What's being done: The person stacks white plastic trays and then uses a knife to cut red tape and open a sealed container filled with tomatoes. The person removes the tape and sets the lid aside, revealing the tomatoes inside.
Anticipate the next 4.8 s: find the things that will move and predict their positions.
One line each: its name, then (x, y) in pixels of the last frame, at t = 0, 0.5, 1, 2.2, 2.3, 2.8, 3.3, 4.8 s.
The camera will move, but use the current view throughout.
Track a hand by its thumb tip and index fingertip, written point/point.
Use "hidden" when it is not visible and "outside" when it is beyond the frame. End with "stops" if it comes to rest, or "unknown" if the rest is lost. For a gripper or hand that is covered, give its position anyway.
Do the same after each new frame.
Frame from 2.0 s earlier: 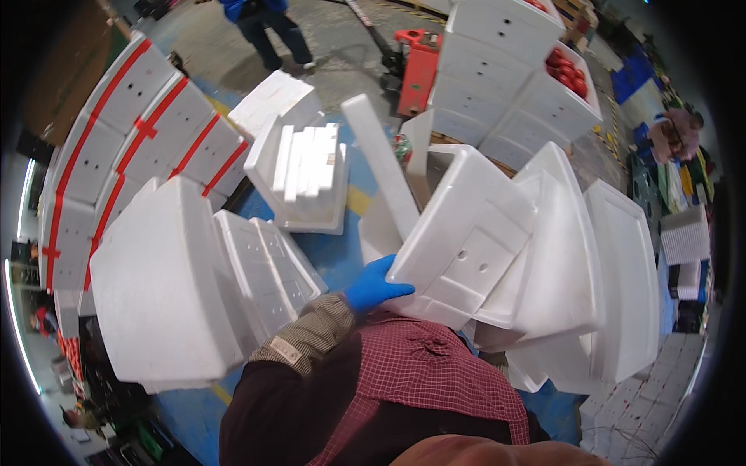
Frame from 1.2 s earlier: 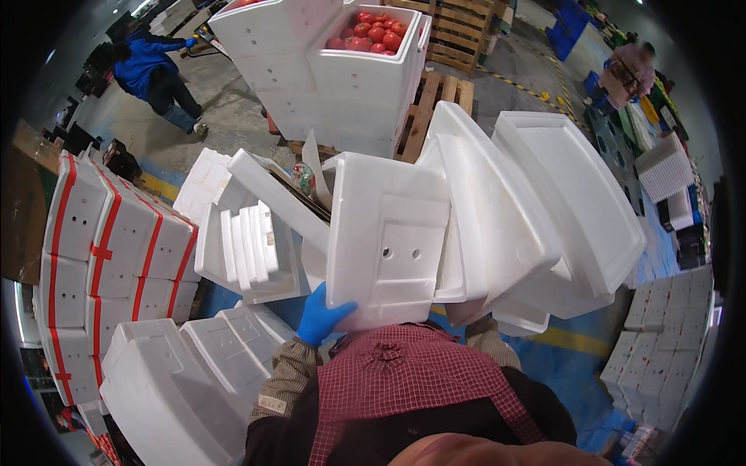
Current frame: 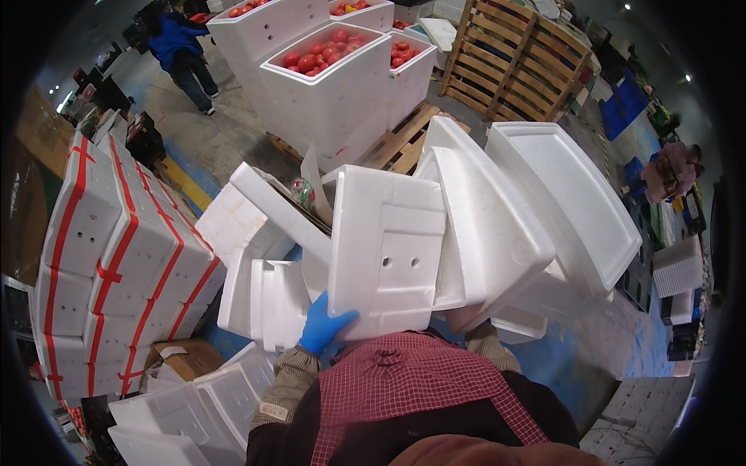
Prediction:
white foam box with two holes: (387, 250) (357, 177) (316, 143) (227, 122) (230, 119) (238, 131) (215, 135) (181, 135)
white foam lid: (280, 210) (260, 161) (231, 155) (164, 157) (168, 163) (190, 185) (176, 188) (153, 146)
bundle of cardboard and paper sheets: (305, 192) (283, 143) (245, 138) (172, 146) (174, 150) (186, 178) (173, 182) hidden
left hand: (354, 313)/(345, 294) (340, 241)/(327, 229) (318, 200)/(303, 197) (246, 153)/(238, 160) (253, 148)/(245, 155) (278, 139)/(268, 153) (250, 140)/(242, 155) (193, 124)/(192, 134)

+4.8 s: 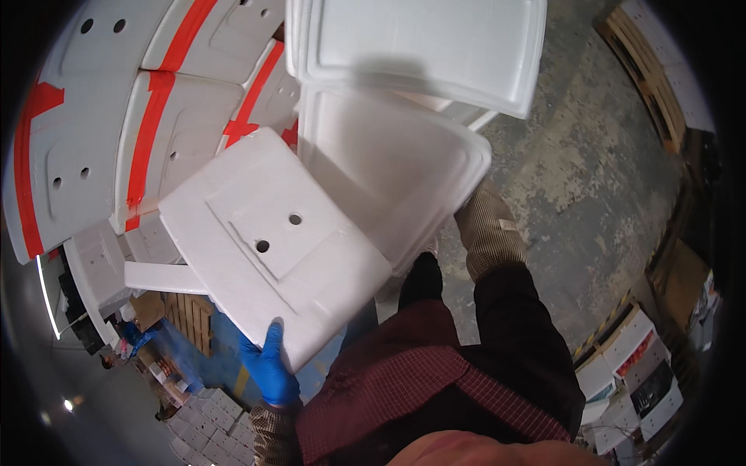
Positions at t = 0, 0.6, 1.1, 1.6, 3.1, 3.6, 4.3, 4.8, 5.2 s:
white foam box with two holes: (274, 245) (259, 257) (274, 269) (277, 276) (338, 265) stops
stack of white foam lids: (420, 47) (420, 47) (450, 74) (379, 53) stops
white foam lid: (163, 277) (165, 310) (172, 326) (170, 306) (253, 234) (270, 225) (184, 364) (189, 335) (189, 335)
white foam lid: hidden (395, 195) (352, 231) (370, 191) (404, 297) outside (116, 434) (124, 409) (133, 390)
bundle of cardboard and paper sheets: hidden hidden hidden hidden hidden hidden (164, 283) (205, 266) (234, 190)
left hand: (274, 323)/(263, 308) (260, 347)/(249, 330) (268, 361)/(258, 349) (285, 358)/(268, 347) (201, 240)/(162, 227) (203, 233)/(186, 207) (198, 318)/(192, 294) (205, 261)/(184, 235) (232, 206)/(220, 182)

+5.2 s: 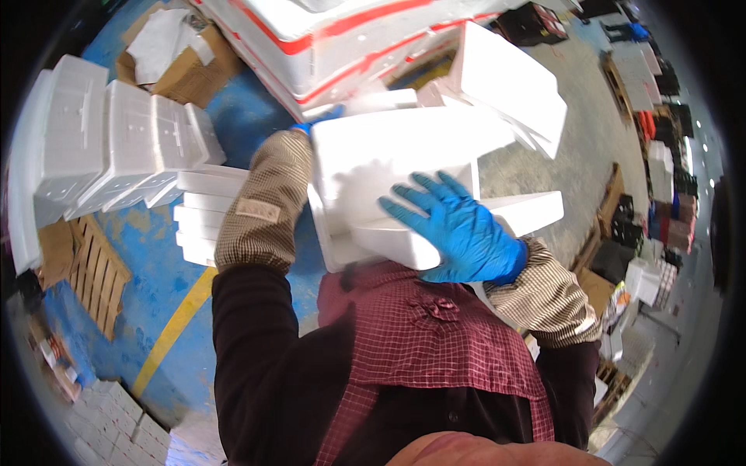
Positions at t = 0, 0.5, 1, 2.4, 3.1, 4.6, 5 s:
white foam lid: (402, 146) (378, 220) (421, 210) (405, 206) (350, 157) (327, 83) (348, 62)
white foam lid: (449, 227) (456, 245) (497, 237) (487, 197) (461, 160) (407, 85) (428, 76)
bundle of cardboard and paper sheets: (373, 103) (382, 140) (389, 145) (386, 144) (295, 68) (133, 28) (157, 39)
left hand: (345, 116)/(330, 91) (356, 139)/(323, 89) (315, 129)/(302, 108) (361, 191)/(340, 150) (245, 107)/(242, 98) (157, 42)/(130, 40) (274, 112)/(266, 69)
right hand: (422, 270)/(395, 199) (427, 285)/(385, 200) (459, 282)/(432, 214) (411, 248)/(369, 227) (386, 218)/(339, 184) (359, 132)/(345, 103) (350, 126)/(315, 77)

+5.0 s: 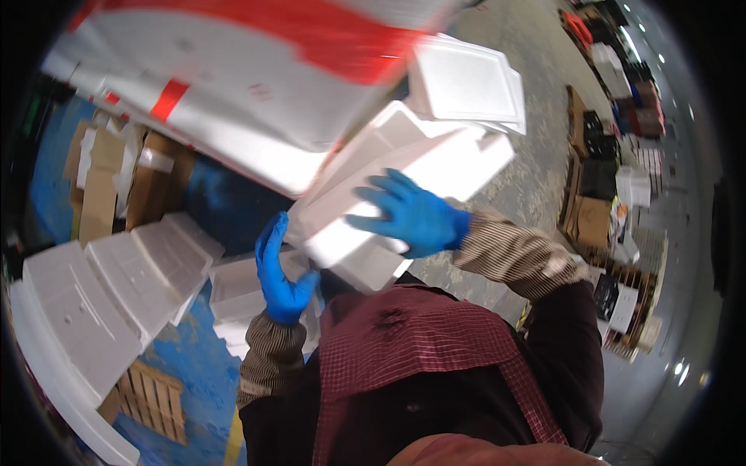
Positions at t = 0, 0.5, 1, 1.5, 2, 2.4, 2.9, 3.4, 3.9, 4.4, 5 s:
stack of white foam lids: (466, 82) (466, 82) (433, 89) (442, 91) (498, 138) (544, 194) (499, 237) (394, 124) (373, 153) (437, 181) (442, 178)
white foam lid: (373, 192) (390, 143) (360, 137) (360, 130) (390, 131) (385, 143) (405, 133) hidden hidden hidden hidden
white foam lid: (449, 181) (414, 164) (381, 167) (377, 164) (416, 165) (425, 169) (422, 153) hidden hidden hidden hidden
left hand: (320, 261)/(285, 219) (363, 233)/(354, 168) (363, 241)/(341, 175) (360, 236)/(332, 175) (374, 228)/(359, 185) (374, 214)/(351, 191) (365, 186)/(334, 166) (390, 160)/(384, 145) (367, 203)/(363, 175) (486, 342)/(467, 271) (457, 279)/(470, 234)
right hand: (392, 245)/(349, 220) (494, 139)/(498, 129) (477, 132)/(472, 136) (485, 138)/(486, 140) (526, 198)/(525, 202) (552, 268)/(551, 270) (519, 301)/(516, 296) (455, 288)/(485, 250) (457, 307)/(480, 257) (473, 323)/(503, 258) (473, 298)/(509, 246)

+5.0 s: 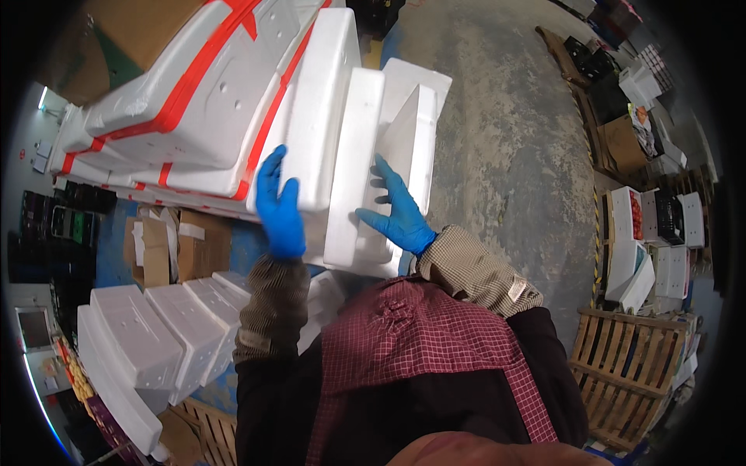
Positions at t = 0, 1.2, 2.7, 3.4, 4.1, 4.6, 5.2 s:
stack of white foam lids: (336, 146) (329, 159) (355, 143) (365, 141) (366, 137) (359, 151) (343, 149)
left hand: (292, 190)/(278, 155) (280, 237)/(255, 217) (349, 196)/(333, 168) (352, 177)/(332, 149) (342, 214)/(322, 180) (356, 255)/(326, 220) (299, 184)/(281, 165)
right hand: (359, 214)/(381, 158) (395, 222)/(425, 176) (359, 217)/(377, 182) (355, 219)/(389, 171) (369, 222)/(385, 183) (380, 178)/(405, 143) (374, 177)/(405, 150)

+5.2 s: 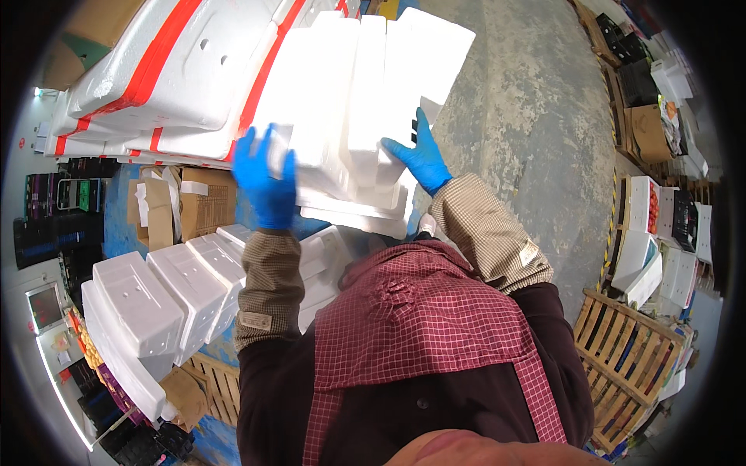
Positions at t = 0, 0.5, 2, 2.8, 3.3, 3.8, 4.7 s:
stack of white foam lids: (344, 105) (341, 116) (349, 137) stops
white foam lid: (283, 93) (278, 100) hidden (317, 104) stops
white foam box filled with lids: (321, 268) (321, 268) (321, 268) (321, 268) (321, 268) (319, 267) (365, 267)
left hand: (290, 147)/(269, 127) (292, 134)/(269, 135) (258, 222)/(249, 218) (353, 334)/(356, 331) (338, 347)/(342, 344) (300, 351)/(301, 349) (323, 317)/(308, 308)
right hand: (379, 139)/(417, 108) (366, 140)/(397, 106) (411, 134)/(412, 131) (410, 170)/(413, 171) (389, 199)/(394, 192) (317, 261)/(308, 236) (368, 277)/(368, 248)

